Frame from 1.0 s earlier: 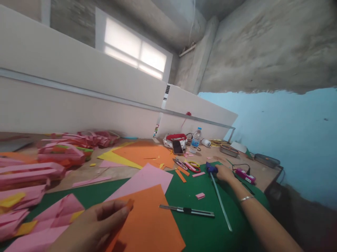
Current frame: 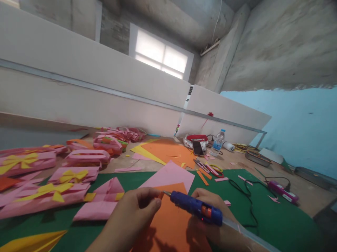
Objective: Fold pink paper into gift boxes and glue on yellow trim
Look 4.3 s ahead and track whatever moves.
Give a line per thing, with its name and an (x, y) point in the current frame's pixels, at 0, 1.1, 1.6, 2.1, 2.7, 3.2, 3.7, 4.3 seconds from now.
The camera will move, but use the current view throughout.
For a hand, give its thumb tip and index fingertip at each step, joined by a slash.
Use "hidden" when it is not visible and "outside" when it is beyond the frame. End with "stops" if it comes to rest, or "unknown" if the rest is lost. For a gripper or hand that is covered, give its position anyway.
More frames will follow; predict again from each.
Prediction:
blue hot glue gun: (197, 208) (195, 218) (233, 178) (239, 186) stops
long orange paper strip: (150, 217) (151, 220) (153, 212) (157, 217) (174, 194) (164, 202) (161, 189) (158, 181)
folded pink paper gift box: (102, 200) (102, 200) (102, 200) (102, 200) (112, 200) (137, 192) (145, 186) (143, 181)
left hand: (165, 200)/(168, 198) (169, 192)/(170, 191) (167, 195)/(163, 193) (160, 187)/(156, 190) (103, 215)/(118, 204) (135, 207)/(138, 195) (143, 204)/(143, 190) (134, 203)/(145, 188)
right hand: (189, 226)/(194, 221) (190, 203)/(189, 209) (241, 186)/(239, 182) (162, 193)/(160, 196) (158, 183)/(164, 185) (157, 199)/(161, 203) (155, 199)/(161, 203) (155, 195)/(159, 196)

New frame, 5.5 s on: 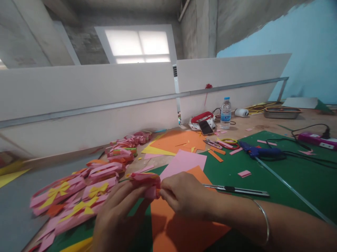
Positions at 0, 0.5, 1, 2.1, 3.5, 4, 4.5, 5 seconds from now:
long orange paper strip: (150, 177) (154, 182) hidden (146, 184) (173, 148) (158, 187) (147, 179) (135, 190)
folded pink paper gift box: (146, 185) (149, 190) (151, 194) (149, 193) (151, 159) (150, 159) (154, 160) (155, 157)
left hand: (148, 200)/(152, 190) (158, 201)/(158, 190) (160, 205)/(165, 194) (155, 204)/(159, 199) (167, 160)/(167, 155) (164, 159)/(162, 154) (165, 164)/(165, 153) (165, 162)/(168, 153)
right hand: (162, 194)/(166, 200) (164, 202)/(170, 205) (171, 208)/(173, 212) (163, 203)/(166, 202) (172, 162)/(171, 167) (174, 165)/(164, 167) (173, 163)/(171, 165) (174, 160)/(173, 162)

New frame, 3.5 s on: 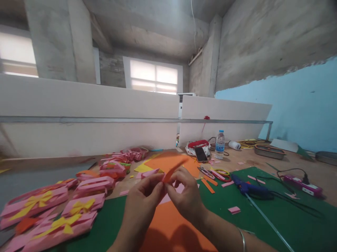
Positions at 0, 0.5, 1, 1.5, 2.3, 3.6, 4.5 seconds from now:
long orange paper strip: (173, 170) (154, 208) (144, 198) (133, 207) (141, 183) (148, 162) (174, 185)
folded pink paper gift box: (152, 178) (151, 178) (154, 179) (155, 176) (164, 172) (165, 169) (163, 182)
left hand: (166, 181)/(166, 177) (164, 179)/(162, 175) (163, 185)/(165, 174) (164, 183)/(167, 175) (155, 175)/(144, 166) (161, 178)/(151, 166) (159, 181)/(163, 180)
right hand: (169, 185)/(168, 189) (171, 187)/(162, 188) (170, 185)/(168, 187) (172, 183)/(170, 185) (175, 172)/(174, 176) (166, 183)/(169, 184) unknown

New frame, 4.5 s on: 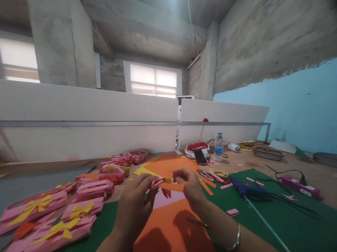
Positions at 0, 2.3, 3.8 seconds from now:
long orange paper strip: (172, 187) hidden (153, 196)
folded pink paper gift box: (161, 185) hidden (145, 230)
small thread snips: (205, 175) (201, 173) (166, 203)

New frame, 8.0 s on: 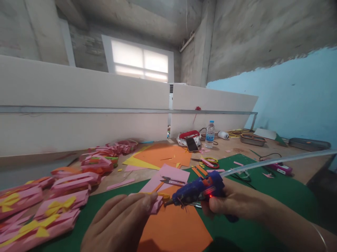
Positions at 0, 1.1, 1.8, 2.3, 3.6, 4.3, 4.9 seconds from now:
blue hot glue gun: (199, 190) (202, 195) (203, 204) (223, 167) (226, 168) stops
long orange paper strip: (158, 197) (155, 196) hidden hidden (159, 218) (157, 199) hidden
folded pink paper gift box: (153, 204) (152, 205) hidden hidden (164, 226) (158, 209) (149, 209)
right hand: (205, 208)/(204, 215) (208, 218)/(204, 222) (215, 236)/(207, 235) (221, 173)/(217, 164) (161, 214)/(162, 197) (163, 190)/(156, 198) (147, 200)/(146, 201)

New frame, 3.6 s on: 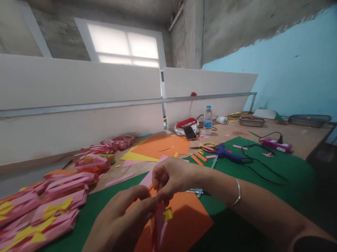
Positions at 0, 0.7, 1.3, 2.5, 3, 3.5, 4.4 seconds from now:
long orange paper strip: (154, 213) (152, 194) hidden hidden hidden hidden hidden
folded pink paper gift box: (160, 220) (153, 204) (142, 206) (150, 215) (148, 205) (147, 203) (145, 200)
left hand: (147, 206)/(161, 204) (146, 201)/(141, 205) (140, 199)/(136, 207) (140, 211)/(137, 219) (146, 205)/(154, 192) (148, 207)/(155, 203) (147, 199)/(153, 213)
right hand: (156, 209)/(156, 191) (157, 184)/(149, 193) (138, 198)/(138, 198) (139, 213)/(147, 206) (150, 196)/(148, 198) (147, 195)/(150, 198) (139, 202)/(141, 193)

